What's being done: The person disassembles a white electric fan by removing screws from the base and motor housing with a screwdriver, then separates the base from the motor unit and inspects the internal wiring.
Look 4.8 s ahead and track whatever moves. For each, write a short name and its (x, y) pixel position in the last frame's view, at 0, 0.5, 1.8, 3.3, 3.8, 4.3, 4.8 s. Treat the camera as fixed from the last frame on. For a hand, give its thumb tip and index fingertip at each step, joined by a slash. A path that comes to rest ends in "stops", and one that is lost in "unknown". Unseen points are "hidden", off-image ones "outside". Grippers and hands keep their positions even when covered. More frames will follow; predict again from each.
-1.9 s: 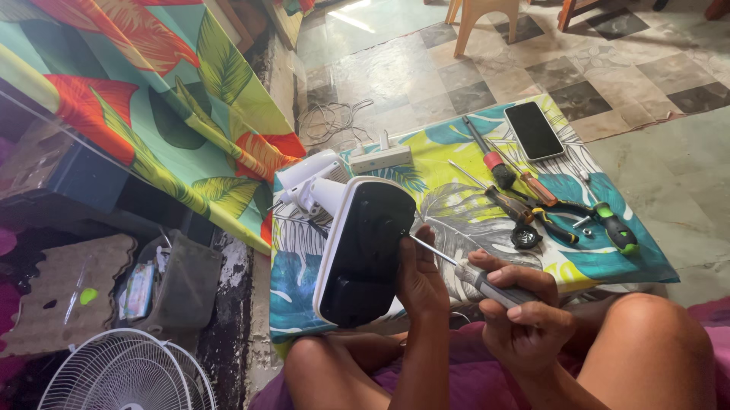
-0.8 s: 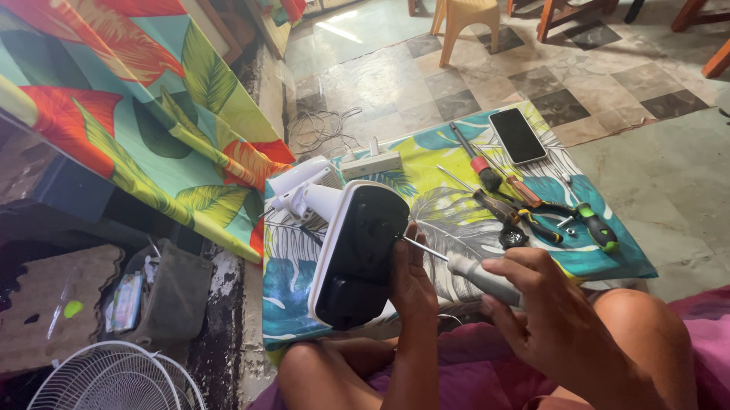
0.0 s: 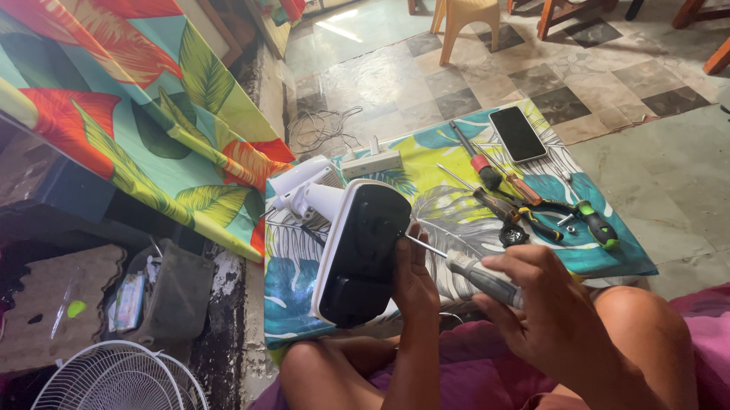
black fan base cover: (365, 254) (367, 256) (368, 254) (369, 253) (370, 254) (372, 253) (380, 258)
gray-handled screwdriver: (468, 268) (472, 261) (473, 262) (477, 261) (479, 261) (481, 262) (496, 266)
left hand: (401, 244)/(398, 230) (404, 247)/(401, 231) (404, 244)/(400, 229) (406, 244)/(403, 229) (405, 246)/(407, 231) (406, 247)/(409, 236) (413, 250)/(415, 239)
right hand: (478, 301)/(498, 259) (488, 291)/(508, 249) (481, 298)/(512, 237) (501, 290)/(525, 234) (490, 299)/(534, 233) (499, 291)/(530, 236) (517, 289)/(530, 261)

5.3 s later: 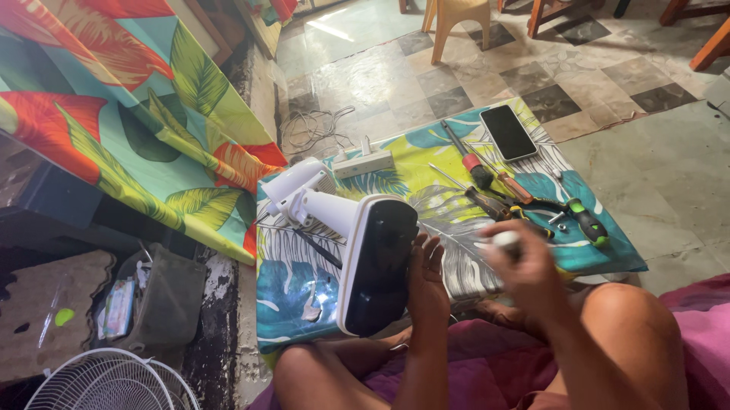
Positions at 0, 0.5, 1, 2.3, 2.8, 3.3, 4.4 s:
white electric fan body: (338, 214) (343, 213) (344, 213) (351, 222) (362, 234) (362, 235) (350, 274)
black fan base cover: (381, 265) (386, 263) (389, 263) (406, 272) (413, 288) (414, 289) (382, 360)
gray-handled screwdriver: (502, 241) (438, 239) (438, 239) (448, 246) (518, 219) (517, 215) (445, 239)
left hand: (415, 251)/(418, 238) (417, 253)/(428, 241) (423, 255)/(429, 244) (431, 261)/(437, 250) (445, 257)/(444, 245) (445, 253)/(457, 248) (464, 304)/(465, 287)
right hand: (484, 244)/(484, 237) (419, 243)/(425, 238) (421, 241)/(427, 238) (431, 249)/(435, 246) (502, 221)/(514, 216) (496, 224)/(518, 216) (455, 252)/(461, 233)

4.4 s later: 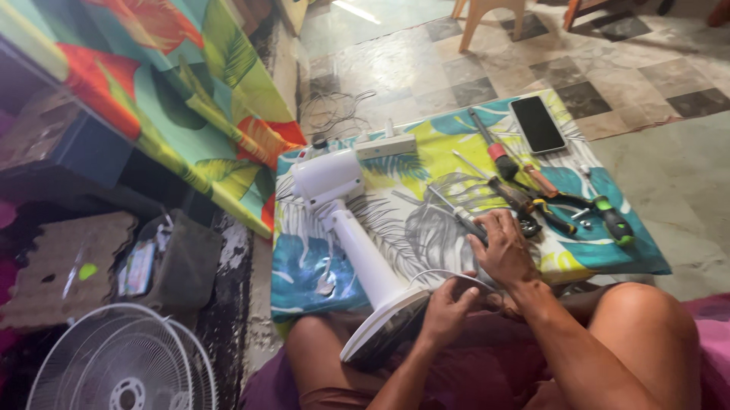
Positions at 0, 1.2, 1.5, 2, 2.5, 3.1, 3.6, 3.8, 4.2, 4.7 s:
white electric fan body: (363, 253) (359, 257) (355, 253) (354, 243) (350, 231) stops
black fan base cover: (391, 336) (403, 328) (457, 268) (468, 182) stops
gray-handled screwdriver: (465, 220) (445, 238) stops
left hand: (474, 290)/(476, 274) (363, 327)/(351, 305) (375, 338)/(367, 317) (365, 310)/(366, 302) (351, 278)/(356, 280) (344, 269)/(350, 274) (350, 268)/(355, 280) (347, 267)/(353, 273) (351, 272)/(355, 275) (355, 273)/(360, 275)
right hand: (469, 239)/(477, 220) (442, 323)/(422, 316) (500, 228)/(496, 224) (501, 188)/(498, 178) (444, 231)/(447, 205) (403, 225)/(405, 210) (397, 239)/(390, 232) (399, 236)/(386, 229) (396, 236)/(382, 232) (396, 240)/(387, 238)

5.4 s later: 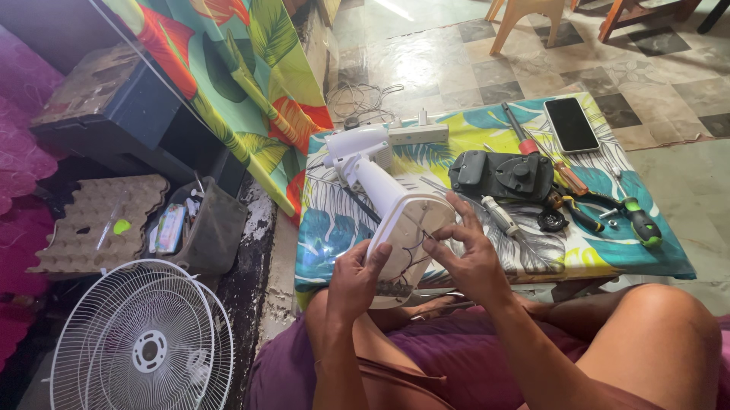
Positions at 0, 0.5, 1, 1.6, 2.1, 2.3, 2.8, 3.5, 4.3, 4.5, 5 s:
white electric fan body: (390, 206) (388, 206) (390, 206) (392, 206) (397, 208) (397, 210) (402, 202) (375, 199) (414, 203) stops
left hand: (388, 243)/(389, 252) (393, 248)/(394, 255) (390, 247)/(392, 253) (387, 242)/(391, 250) (355, 284)/(383, 256) (350, 272)/(391, 253) (408, 291)/(407, 280) (338, 254)/(353, 234) (450, 308)/(436, 290) (425, 309)/(426, 291) (363, 176)/(373, 176)
right hand: (425, 248)/(430, 245) (429, 237)/(430, 234) (427, 240)/(430, 238) (427, 252)/(428, 226) (435, 245)/(435, 223) (440, 252)/(438, 230) (445, 238)/(447, 218) (418, 255)/(421, 220) (507, 228)/(494, 222) (504, 233)/(494, 225) (509, 225)/(501, 216)

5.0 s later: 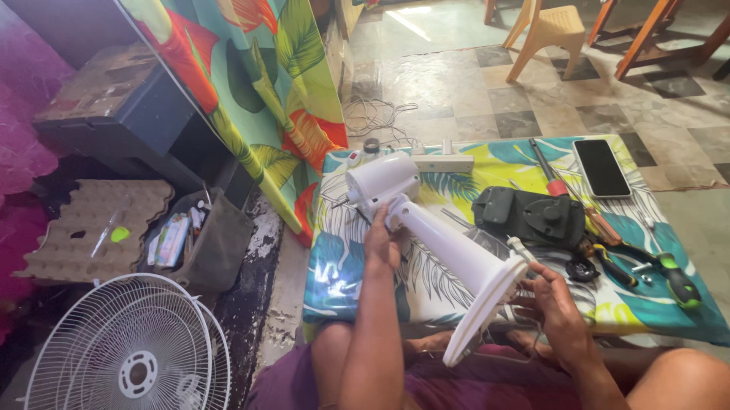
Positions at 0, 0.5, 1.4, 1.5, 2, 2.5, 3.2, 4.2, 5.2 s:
white electric fan body: (443, 243) (449, 238) (443, 217) (436, 217) (394, 232) (389, 229) stops
left hand: (384, 205)/(393, 205) (398, 198)/(404, 190) (385, 179)/(402, 173) (381, 179)/(398, 173) (366, 185)/(389, 181) (321, 249)/(366, 225) (320, 292)/(344, 255) (317, 290)/(342, 252) (313, 293)/(340, 254)
right hand: (543, 281)/(531, 266) (529, 288)/(518, 276) (535, 266)/(509, 245) (531, 262)/(506, 240) (494, 264)/(472, 239) (478, 264)/(461, 227) (447, 238)/(442, 221) (426, 239)/(425, 224) (429, 242)/(427, 210)

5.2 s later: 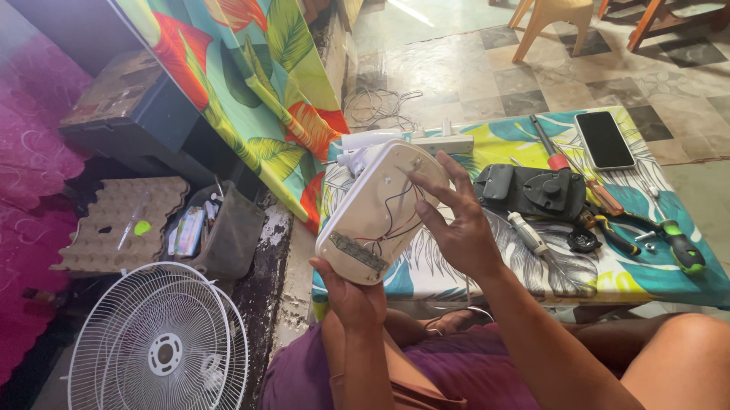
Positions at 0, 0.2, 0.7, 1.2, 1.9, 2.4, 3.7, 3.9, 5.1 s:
white electric fan body: (378, 203) (383, 199) (386, 194) (389, 190) (405, 190) (403, 194) (390, 188) (388, 186) (402, 182)
red and black brush: (554, 156) (554, 156) (554, 156) (554, 156) (554, 156) (554, 156) (554, 156) (554, 156) (573, 168)
left hand: (313, 263)/(337, 228) (318, 261)/(341, 225) (325, 253)/(348, 220) (332, 251)/(353, 219) (367, 252)/(373, 236) (361, 255)/(389, 241) (338, 257)/(356, 219) (338, 257)/(354, 219) (350, 247)/(370, 221)
right hand: (416, 206)/(412, 175) (432, 215)/(443, 170) (468, 284)/(469, 246) (421, 287)/(419, 241) (440, 271)/(439, 235) (437, 276)/(435, 241) (609, 202)/(606, 187) (594, 193)/(598, 179) (574, 180)/(584, 160)

